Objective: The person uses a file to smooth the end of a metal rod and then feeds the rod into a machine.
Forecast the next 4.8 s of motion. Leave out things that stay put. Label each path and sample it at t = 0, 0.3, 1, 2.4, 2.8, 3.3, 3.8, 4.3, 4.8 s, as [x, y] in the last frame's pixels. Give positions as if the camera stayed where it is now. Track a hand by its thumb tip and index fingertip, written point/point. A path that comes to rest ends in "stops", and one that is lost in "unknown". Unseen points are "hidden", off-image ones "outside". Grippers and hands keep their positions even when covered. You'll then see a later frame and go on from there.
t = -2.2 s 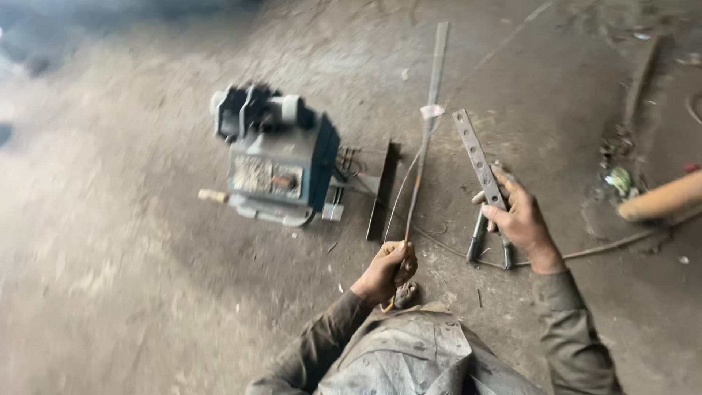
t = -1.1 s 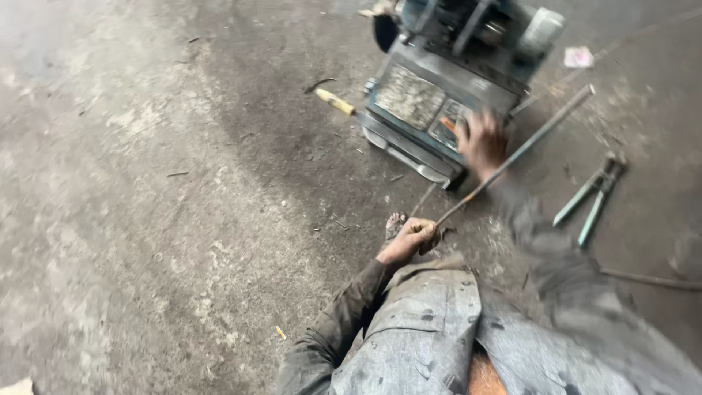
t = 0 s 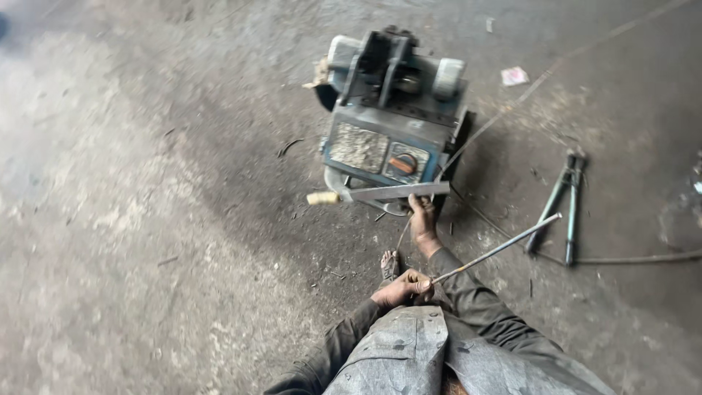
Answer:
long thin metal rod: [466, 267] [552, 298] outside [471, 332] [440, 377] [433, 376] [395, 386] [410, 365] [421, 375]
flat file with yellow handle: [381, 193] [522, 231] outside [424, 373] [366, 377] outside outside outside outside
left hand: [429, 284]/[425, 299] [495, 306]/[486, 321] [672, 359]/outside [464, 325]/[420, 342] [424, 351]/[376, 334] [423, 361]/[390, 336] [386, 363]/[358, 331] [406, 351]/[374, 326] [417, 363]/[378, 336]
right hand: [412, 186]/[405, 185] [556, 207]/[538, 210] outside/[589, 394] [408, 351]/[435, 361] [359, 375]/[379, 387] [378, 388]/outside outside [399, 391]/outside [387, 387]/outside

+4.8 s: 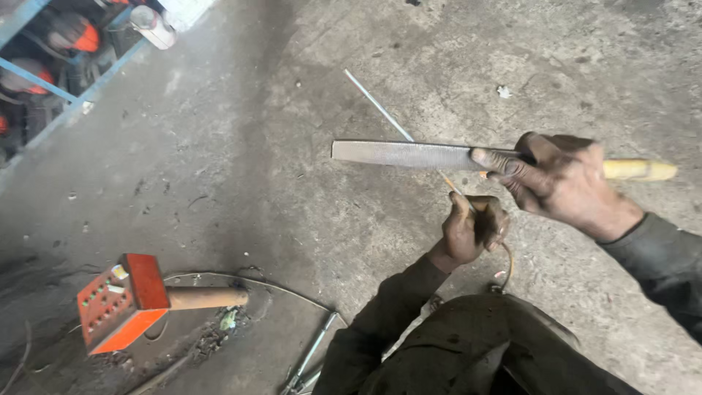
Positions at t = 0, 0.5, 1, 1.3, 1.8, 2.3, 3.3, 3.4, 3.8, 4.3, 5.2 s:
long thin metal rod: [448, 181] [463, 172] [449, 195] [461, 185] [437, 197] [417, 206] [458, 159] [458, 159] [453, 191] [470, 209] [450, 178]
flat file with yellow handle: [499, 161] [500, 116] [421, 104] [427, 105] [407, 114] [418, 175] [376, 72] [378, 61] [378, 89] [451, 170] [482, 107]
left hand: [448, 192]/[493, 230] [465, 186]/[504, 218] [451, 206]/[486, 245] [465, 201]/[508, 246] [441, 206]/[489, 239] [424, 214]/[480, 249] [461, 172]/[510, 219] [465, 169]/[513, 218] [456, 199]/[504, 244] [479, 217]/[549, 244] [456, 185]/[517, 204]
right hand: [482, 168]/[463, 141] [499, 127]/[469, 108] [444, 135]/[425, 107] [447, 130]/[425, 95] [421, 136]/[395, 114] [434, 199]/[406, 171] [417, 100]/[393, 68] [421, 90]/[391, 53] [420, 112]/[398, 81] [466, 188]/[440, 166] [472, 113]/[435, 106]

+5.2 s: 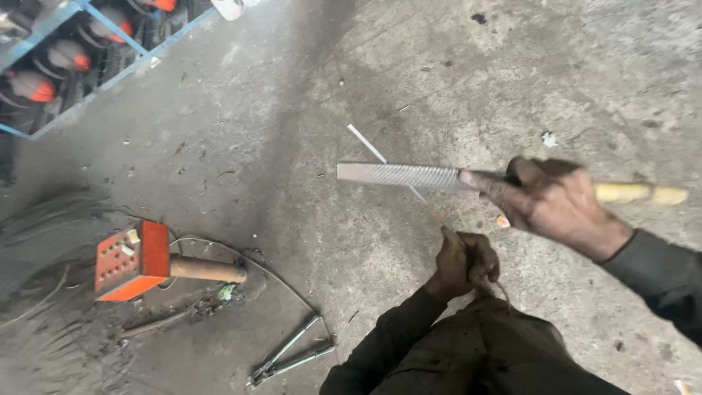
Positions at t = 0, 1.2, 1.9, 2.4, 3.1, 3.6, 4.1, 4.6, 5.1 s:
long thin metal rod: [432, 213] [403, 246] [387, 271] [367, 270] [371, 265] [361, 231] [351, 162] [346, 132] [351, 144]
flat file with yellow handle: [499, 183] [420, 221] [328, 234] [375, 232] [298, 210] [320, 190] [352, 128] [343, 95] [319, 93]
left hand: [436, 224]/[481, 265] [403, 257]/[460, 284] [400, 284]/[458, 301] [373, 272]/[429, 280] [377, 273]/[435, 284] [369, 244]/[424, 253] [362, 168]/[417, 165] [353, 138]/[409, 131] [357, 152]/[409, 154]
right hand: [485, 180]/[454, 160] [419, 241]/[398, 212] [352, 242]/[328, 226] [370, 243]/[343, 227] [326, 227]/[297, 213] [339, 194]/[317, 179] [359, 124]/[335, 112] [356, 99]/[336, 87] [327, 107]/[304, 90]

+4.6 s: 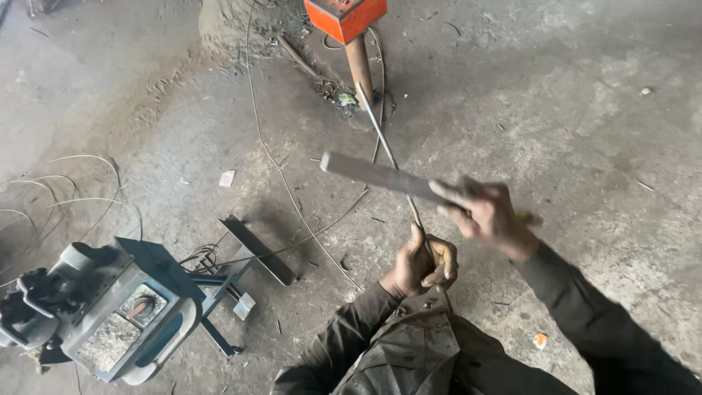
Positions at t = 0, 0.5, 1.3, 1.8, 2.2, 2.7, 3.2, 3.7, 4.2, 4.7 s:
long thin metal rod: [414, 208] [406, 219] [319, 245] [296, 241] [304, 232] [289, 259] [273, 262] [260, 277] [304, 237] [332, 247]
flat file with yellow handle: [431, 191] [423, 166] [327, 211] [240, 159] [234, 146] [250, 206] [272, 243] [270, 256] [295, 197] [290, 159]
left hand: [409, 219]/[448, 275] [399, 228]/[423, 283] [317, 255]/[328, 308] [296, 255]/[317, 306] [307, 245]/[341, 292] [304, 257]/[351, 297] [298, 264]/[349, 299] [290, 281]/[346, 309] [312, 261]/[361, 292] [335, 264]/[377, 302]
right hand: [439, 205]/[431, 180] [419, 179]/[411, 152] [329, 220]/[314, 195] [283, 189]/[270, 168] [271, 177]/[254, 150] [252, 234]/[228, 212] [289, 263]/[261, 245] [287, 276]/[256, 263] [321, 210]/[294, 192] [308, 178]/[289, 152]

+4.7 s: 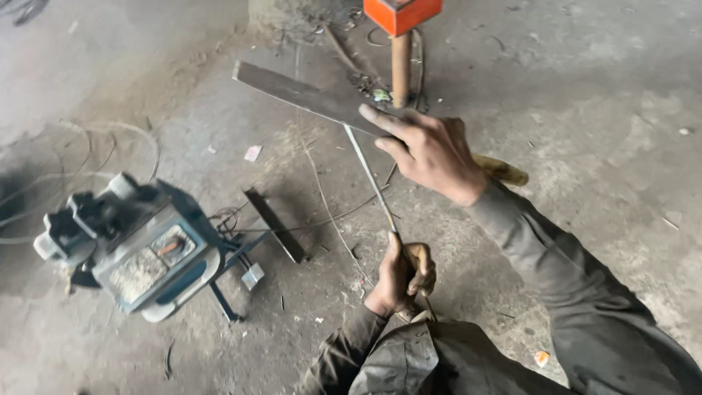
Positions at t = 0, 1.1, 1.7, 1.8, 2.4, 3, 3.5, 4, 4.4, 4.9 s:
long thin metal rod: [387, 215] [307, 225] [317, 265] [295, 282] [258, 334] outside outside outside outside outside
flat file with yellow handle: [373, 123] [271, 144] [256, 215] [282, 259] [111, 345] outside outside outside outside outside
left hand: [388, 231]/[423, 272] [311, 240]/[348, 270] [320, 277]/[373, 293] [304, 290]/[359, 297] [275, 348]/[338, 326] outside outside outside outside outside
right hand: [385, 144]/[375, 116] [291, 167]/[270, 138] [283, 223]/[257, 202] [295, 262]/[263, 247] [172, 330]/[118, 334] outside outside outside outside outside

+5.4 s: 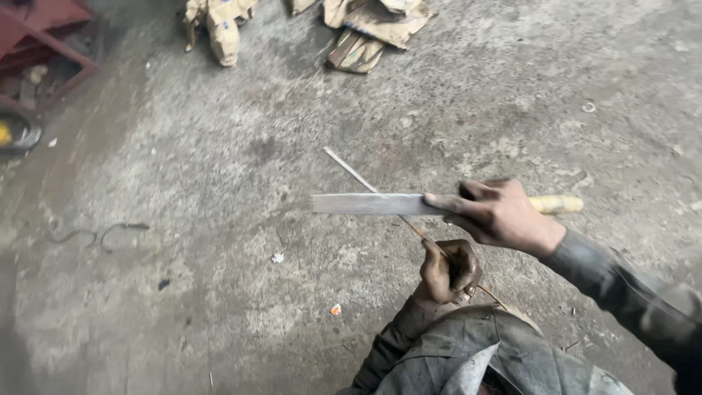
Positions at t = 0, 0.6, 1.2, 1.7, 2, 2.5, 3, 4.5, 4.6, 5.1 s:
long thin metal rod: [417, 230] [434, 238] [423, 238] [449, 245] [451, 233] [457, 232] [457, 225] [514, 223] [514, 227] [519, 239]
flat file with yellow handle: [444, 204] [391, 153] [491, 150] [441, 175] [459, 176] [467, 176] [379, 179] [573, 221] [571, 233] [617, 155]
left hand: [424, 238]/[470, 270] [442, 251]/[491, 284] [429, 257]/[477, 290] [462, 251]/[515, 283] [463, 243]/[518, 272] [465, 240]/[524, 261] [461, 232]/[522, 257] [498, 240]/[508, 280] [499, 235]/[508, 275] [496, 241]/[495, 282]
right hand: [443, 222]/[420, 198] [413, 180]/[383, 155] [482, 174]/[434, 157] [452, 188]/[423, 170] [473, 189]/[437, 174] [467, 195]/[437, 182] [409, 179]/[381, 168] [556, 224]/[564, 198] [549, 231]/[560, 206] [599, 192]/[638, 158]

